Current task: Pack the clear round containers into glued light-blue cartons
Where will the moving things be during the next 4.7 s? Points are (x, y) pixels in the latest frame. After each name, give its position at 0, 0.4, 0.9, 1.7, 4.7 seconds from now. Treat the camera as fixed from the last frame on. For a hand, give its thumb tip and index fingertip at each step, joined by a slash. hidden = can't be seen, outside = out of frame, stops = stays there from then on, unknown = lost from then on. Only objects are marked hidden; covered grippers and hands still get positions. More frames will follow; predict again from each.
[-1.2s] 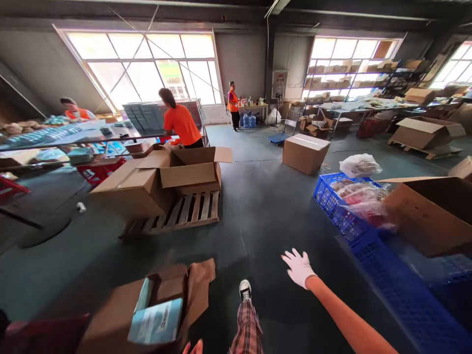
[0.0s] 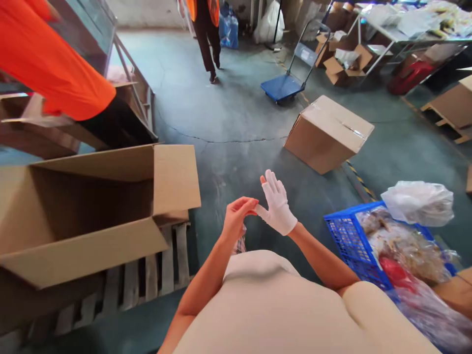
left hand: (256, 201)/(257, 205) (274, 106)/(272, 113) (291, 47)/(288, 58) (279, 24)/(279, 24) outside
right hand: (252, 206)/(260, 178) (282, 101)/(279, 105) (292, 48)/(289, 58) (280, 14)/(280, 26) outside

